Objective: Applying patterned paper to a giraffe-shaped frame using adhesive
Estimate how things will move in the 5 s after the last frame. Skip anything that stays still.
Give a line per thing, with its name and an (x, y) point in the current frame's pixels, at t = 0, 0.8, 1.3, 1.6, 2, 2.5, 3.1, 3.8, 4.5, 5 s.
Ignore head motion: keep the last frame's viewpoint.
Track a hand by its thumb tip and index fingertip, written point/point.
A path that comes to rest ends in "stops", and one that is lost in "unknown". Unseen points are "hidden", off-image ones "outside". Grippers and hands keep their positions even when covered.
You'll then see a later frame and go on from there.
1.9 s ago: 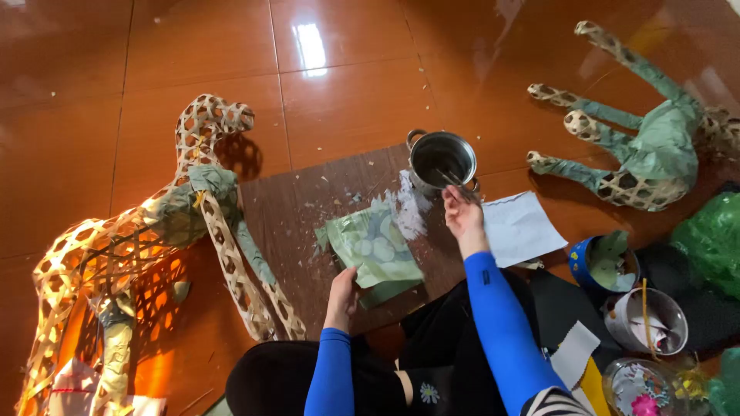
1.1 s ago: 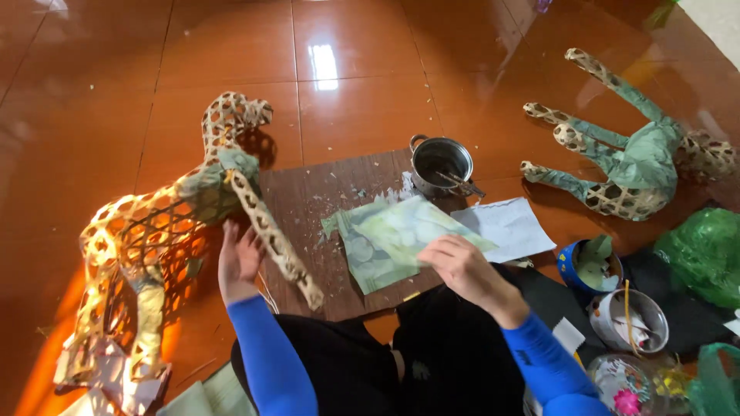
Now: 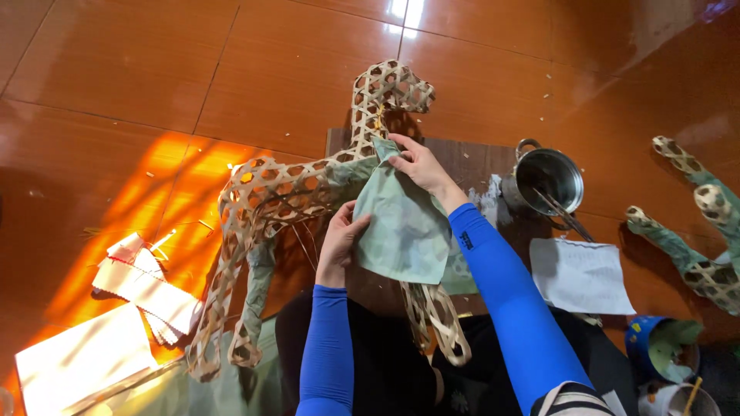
woven bamboo giraffe frame: (310, 187) (313, 193) (312, 182) (296, 186) (286, 179) (260, 173) (264, 180) (305, 169) (307, 184) (282, 138)
green patterned paper sheet: (402, 225) (394, 228) (389, 227) (371, 234) (363, 223) (363, 218) (360, 217) (379, 181) (386, 203) (359, 158)
left hand: (370, 214)/(364, 201) (368, 215)/(361, 200) (374, 188)/(376, 180) (392, 175)/(379, 176) (391, 184)/(367, 160) (374, 173)/(354, 151) (373, 171)/(351, 149) (366, 224)/(377, 225) (394, 186)/(388, 195) (341, 182)/(350, 182)
right hand: (387, 160)/(387, 133) (391, 165)/(392, 157) (377, 195)/(392, 153) (373, 198)/(390, 155) (377, 245)/(392, 199) (403, 265)/(398, 234) (373, 219)/(380, 206) (374, 219)/(374, 216) (396, 261)/(397, 251) (391, 240)/(381, 225)

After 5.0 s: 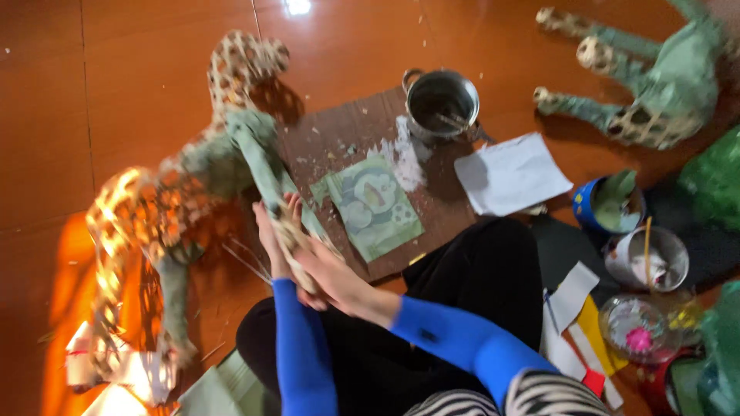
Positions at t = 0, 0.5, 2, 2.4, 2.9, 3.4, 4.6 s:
woven bamboo giraffe frame: (185, 185) (136, 152) stops
green patterned paper sheet: (264, 171) (204, 143) stops
green patterned paper sheet: (372, 208) (372, 208) (348, 197) (334, 200) (336, 197) (340, 194) (343, 204)
thin glue applicator stick: (462, 127) (462, 127) (391, 127) (364, 209) (344, 247) (393, 251) (416, 121)
left hand: (251, 205)/(266, 197) (334, 234)/(330, 237) (349, 239)/(346, 234) (347, 237)/(346, 232) (344, 226)/(343, 232) (348, 236)/(349, 236) (339, 240)/(339, 243)
right hand: (298, 247)/(293, 232) (344, 217)/(336, 203) (415, 164)/(408, 151) (400, 239)/(387, 217) (386, 278)/(376, 254) (412, 274)/(410, 266) (426, 134)/(427, 137)

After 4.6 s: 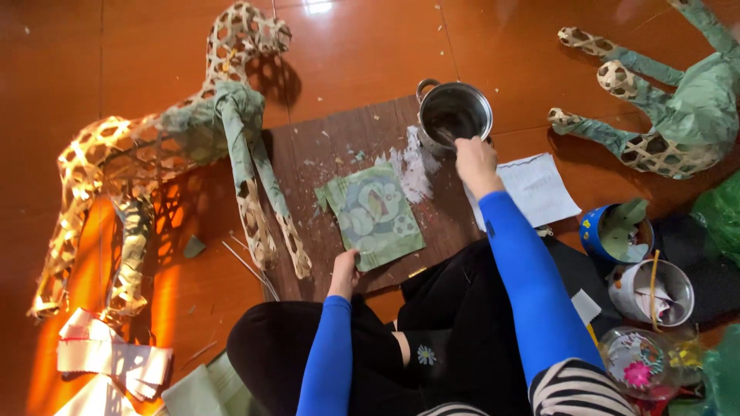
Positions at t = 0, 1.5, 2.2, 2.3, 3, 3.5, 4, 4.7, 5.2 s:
green patterned paper sheet: (375, 215) (340, 221) (352, 215) (355, 218) (434, 216) (458, 225) (459, 235) (484, 236) (484, 236)
thin glue applicator stick: (453, 136) (358, 221) (349, 264) (371, 270) (519, 156) stops
white paper sheet: (534, 192) (534, 192) (534, 192) (534, 192) (534, 192) (534, 192) (534, 192) (515, 192) (523, 190)
left hand: (360, 246)/(360, 249) (368, 248)/(368, 239) (359, 245)/(362, 241) (359, 242)/(361, 239) (353, 240)/(353, 239) (365, 251)/(368, 244) (381, 264)/(384, 262) stops
right hand: (460, 149)/(460, 152) (402, 236)/(396, 221) (406, 288)/(390, 262) (416, 281)/(410, 262) (478, 164)/(464, 171) (412, 213)/(417, 221) (423, 216)/(420, 210) (467, 212)/(479, 196) (477, 200)/(482, 193)

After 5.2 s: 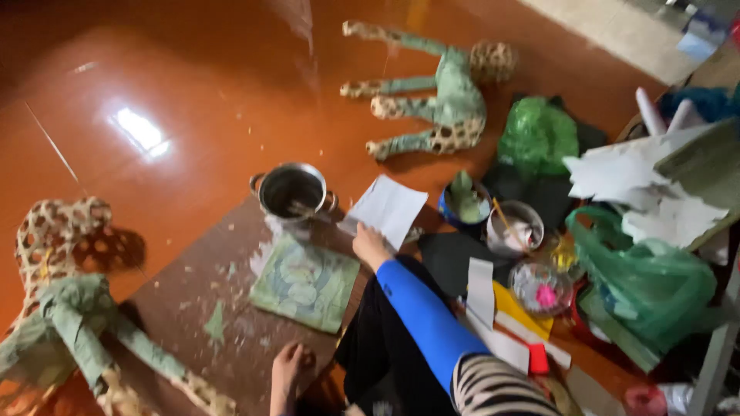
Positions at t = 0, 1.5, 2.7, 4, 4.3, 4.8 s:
white paper sheet: (385, 211) (283, 352) (295, 338) (307, 325) (315, 282) (333, 285)
left hand: (302, 343)/(307, 339) (274, 357)/(268, 346) (263, 348)/(258, 341) (228, 375)/(223, 366) outside outside
right hand: (359, 238)/(361, 230) (320, 345)/(305, 342) (329, 322)/(318, 320) (354, 283)/(348, 280) (360, 270)/(357, 262) (364, 268)/(363, 259)

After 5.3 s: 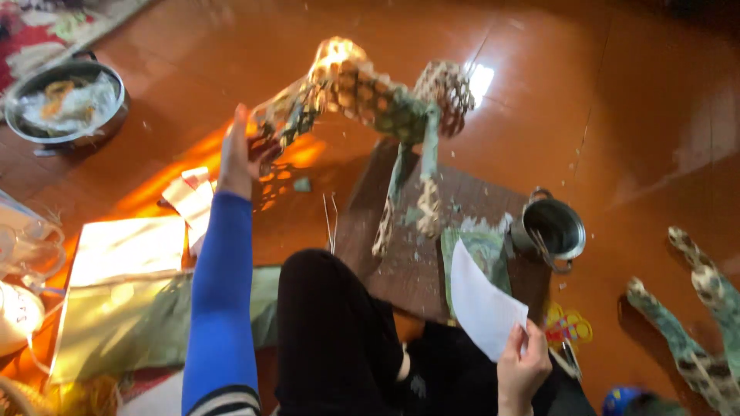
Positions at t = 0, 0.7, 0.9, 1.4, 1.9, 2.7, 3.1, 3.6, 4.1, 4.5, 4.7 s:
woven bamboo giraffe frame: (376, 102) (414, 135) (413, 147) (405, 173) stops
green patterned paper sheet: (431, 144) (502, 141) (496, 157) (480, 156) (481, 139) stops
white paper sheet: (483, 303) (445, 339) (425, 360) (385, 304) (385, 259) (386, 264) (379, 256) (377, 249) (392, 239) (395, 248) (394, 248)
left hand: (240, 110)/(258, 121) (390, 215)/(390, 200) (394, 253)/(389, 231) (359, 238)/(369, 250) (378, 212)/(365, 222) (383, 211)/(371, 235) (373, 203)/(371, 230) (376, 213)/(363, 201) (406, 236)/(383, 222) (401, 241)/(388, 230) (401, 242)/(388, 230)
right hand: (517, 328)/(524, 323) (488, 378)/(477, 367) (479, 382)/(468, 372) (411, 236)/(403, 216) (399, 206)/(394, 185) (371, 224)/(392, 205) (378, 213)/(392, 198) (381, 209)/(393, 202) (420, 207)/(409, 206) (399, 263)/(407, 257) (385, 268)/(402, 267)

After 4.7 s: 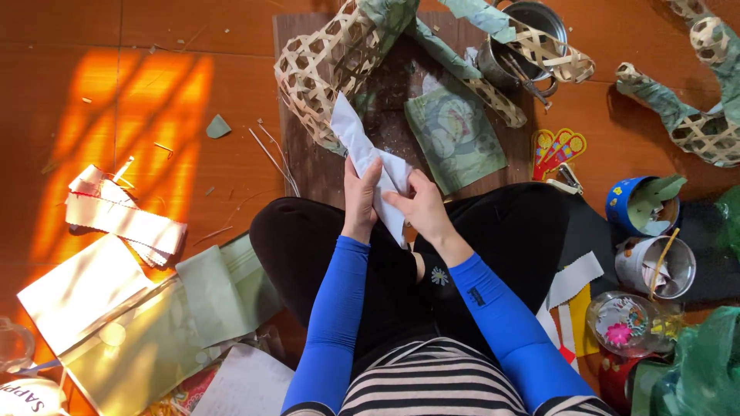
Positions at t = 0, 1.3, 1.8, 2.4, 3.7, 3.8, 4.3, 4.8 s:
woven bamboo giraffe frame: (347, 46) (348, 36) (342, 29) (337, 34) (339, 47) (338, 45) (338, 54) (325, 52)
green patterned paper sheet: (454, 135) (454, 134) (455, 122) (405, 234) (343, 165) (343, 165) (331, 170) (310, 156)
white paper sheet: (375, 170) (354, 151) (352, 157) (339, 130) (391, 236) (390, 235) (384, 231) (371, 230)
left hand: (379, 158)/(358, 146) (362, 155)/(357, 151) (360, 162)/(357, 159) (355, 157)/(350, 153) (306, 163)/(312, 157) (301, 164)/(309, 158) (265, 170)/(259, 158) (343, 133)/(305, 126)
right hand: (375, 204)/(394, 192) (445, 197)/(456, 189) (466, 160)/(464, 150) (355, 175)/(330, 188) (325, 116)/(335, 99) (321, 113)/(337, 99) (327, 112)/(331, 114) (319, 121)/(320, 126)

